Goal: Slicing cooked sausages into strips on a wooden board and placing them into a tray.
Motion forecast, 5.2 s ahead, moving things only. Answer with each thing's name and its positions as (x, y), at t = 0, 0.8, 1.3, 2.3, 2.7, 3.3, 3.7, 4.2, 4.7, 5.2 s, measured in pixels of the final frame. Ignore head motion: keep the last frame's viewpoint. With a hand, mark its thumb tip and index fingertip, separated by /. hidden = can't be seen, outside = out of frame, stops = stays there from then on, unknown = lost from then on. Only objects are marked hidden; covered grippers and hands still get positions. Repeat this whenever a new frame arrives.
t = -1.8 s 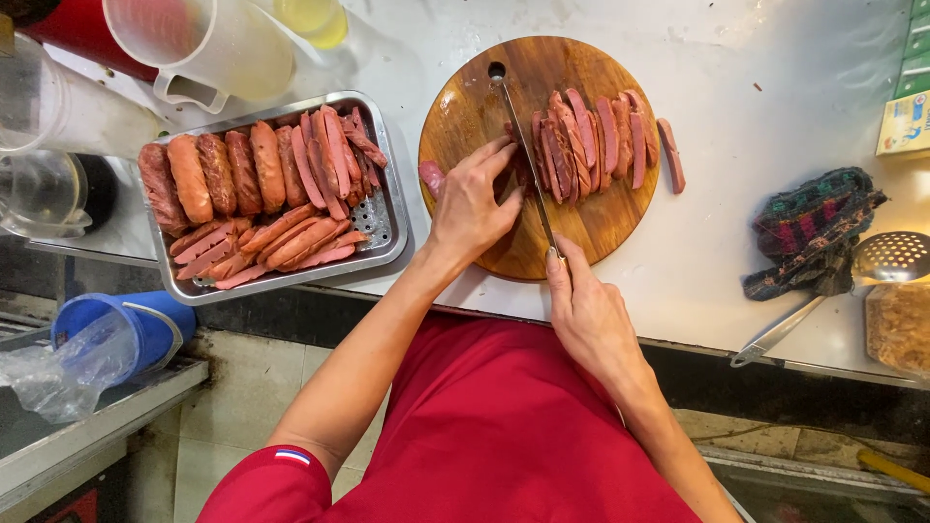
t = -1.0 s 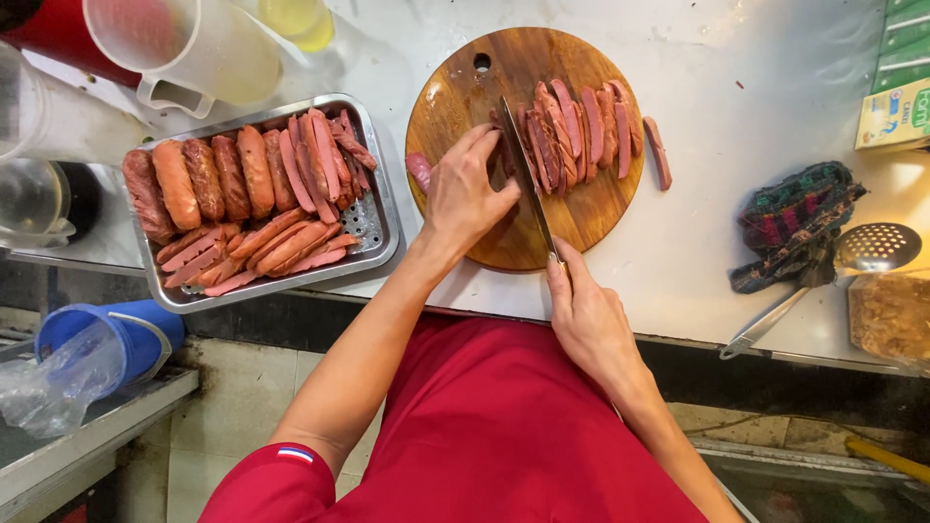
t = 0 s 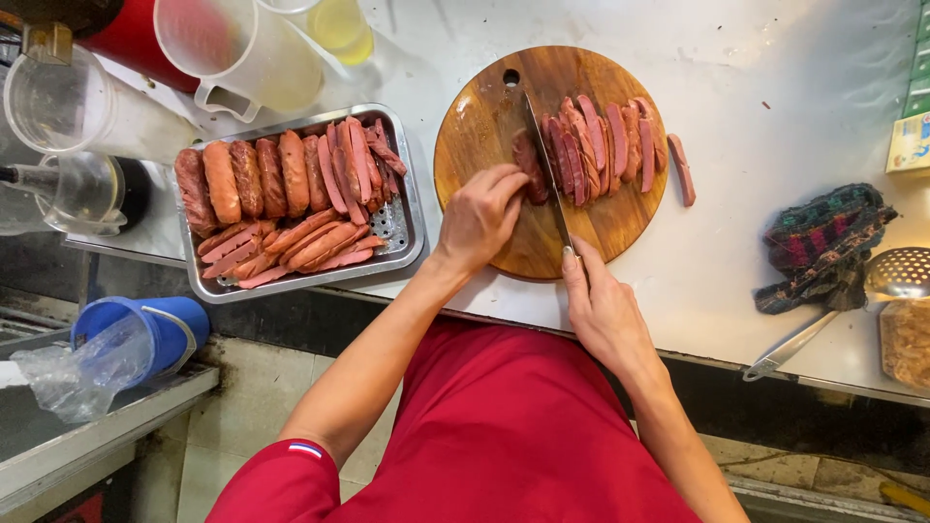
knife with wooden handle: (557, 206) (548, 195) (551, 211) (561, 227) (547, 198) (547, 216) (538, 197) (595, 177) (766, 225) (710, 238)
halved sausage piece: (529, 164) (531, 159) (530, 160) (521, 157) (523, 157) (520, 159) (515, 156) (542, 143) hidden hidden
single pink sausage strip: (682, 169) (682, 169) (682, 169) (682, 169) (682, 169) (682, 169) (682, 169) (682, 169) (673, 147) (664, 126)
left hand: (517, 192)/(522, 171) (526, 194)/(525, 154) (526, 195)/(524, 156) (522, 191)/(517, 154) (521, 188)/(517, 153) (519, 189)/(516, 153) (519, 186)/(510, 154) (538, 186)/(531, 149) (677, 184)/(678, 187) (629, 145)/(640, 133)
right hand: (569, 257)/(574, 236) (564, 253)/(569, 233) (568, 266)/(570, 248) (578, 285)/(578, 266) (564, 255)/(568, 236) (561, 267)/(565, 247) (556, 247)/(558, 230) (604, 246)/(609, 218) (757, 273)/(754, 258) (709, 286)/(703, 269)

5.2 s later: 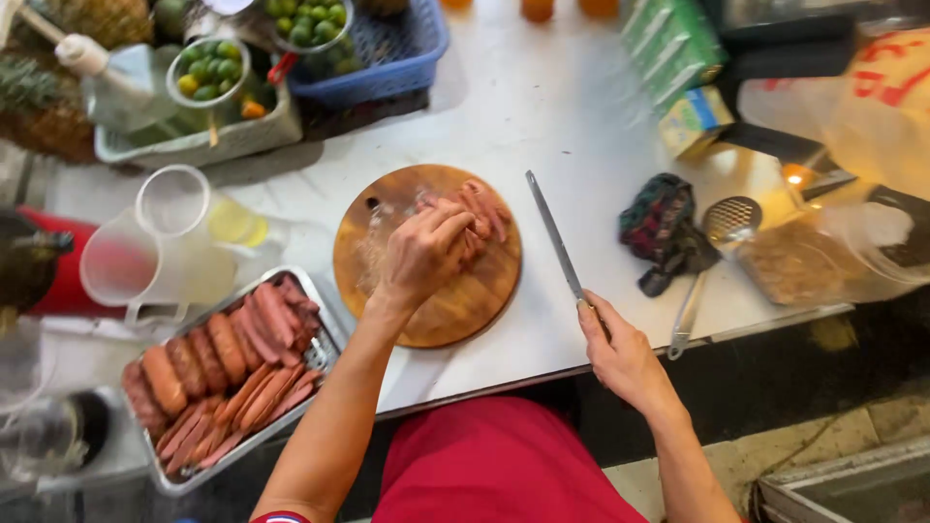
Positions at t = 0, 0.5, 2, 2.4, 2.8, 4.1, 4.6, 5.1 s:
knife with wooden handle: (570, 273) (520, 270) (449, 271) (343, 348) (358, 332) (436, 262) (444, 262) (426, 245)
bunch of sliced sausage strips: (465, 225) (449, 236) (366, 247) (254, 345) (255, 352) (269, 346) stops
thin sausage strip: hidden hidden (394, 333) (394, 333) (394, 333) (219, 380) stops
left hand: (469, 235)/(472, 224) (427, 272)/(392, 252) (395, 266)/(305, 235) (296, 345)/(178, 362) (287, 357)/(192, 370) (236, 382)/(219, 386) (318, 354)/(315, 364) (310, 348)/(296, 356)
right hand: (580, 311)/(582, 297) (531, 303)/(538, 279) (466, 257)/(483, 274) (343, 328)/(368, 343) (381, 311)/(400, 325) (461, 256)/(464, 270) (468, 264)/(463, 268) (457, 273)/(440, 243)

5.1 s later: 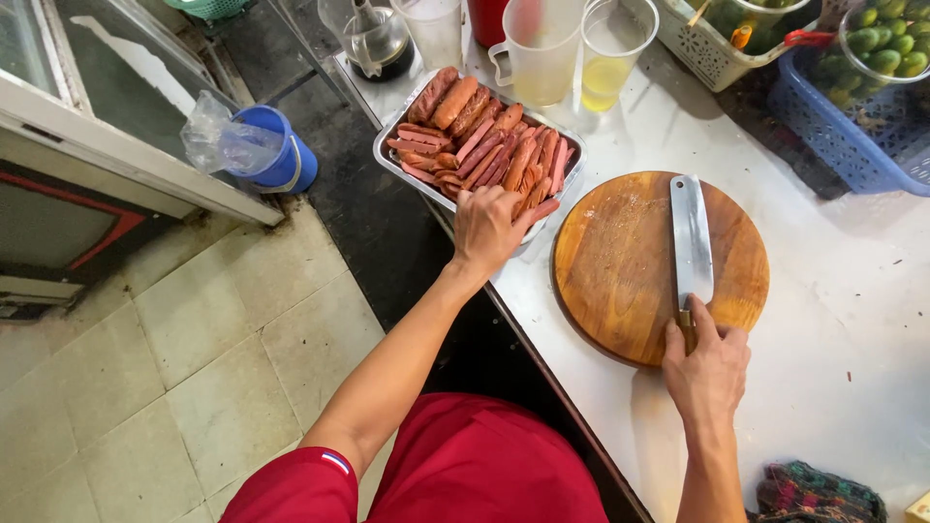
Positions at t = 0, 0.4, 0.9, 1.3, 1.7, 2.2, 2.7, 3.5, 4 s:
metal tray of sausages: (478, 154) (478, 154) (478, 154) (478, 154) (483, 154) (487, 153) (490, 153) (498, 195) outside
bunch of sliced sausage strips: (523, 163) (523, 163) (523, 163) (523, 163) (516, 172) (518, 173) (521, 173) (534, 229) outside
thin sausage strip: (474, 139) (474, 139) (474, 139) (474, 139) (480, 142) (485, 142) (487, 142) (498, 187) outside
left hand: (538, 210)/(524, 199) (551, 191)/(549, 166) (543, 157)/(545, 150) (419, 77)/(421, 71) (393, 85)/(395, 78) (410, 82)/(413, 82) (412, 77)/(419, 79) (424, 74)/(442, 88) (709, 472)/(708, 441)
right hand: (672, 324)/(696, 296) (534, 230)/(549, 211) (532, 193)/(542, 180) (551, 179)/(561, 167) (568, 184)/(581, 173) (560, 168)/(573, 158) (556, 191)/(574, 186) (574, 286)/(564, 275) outside

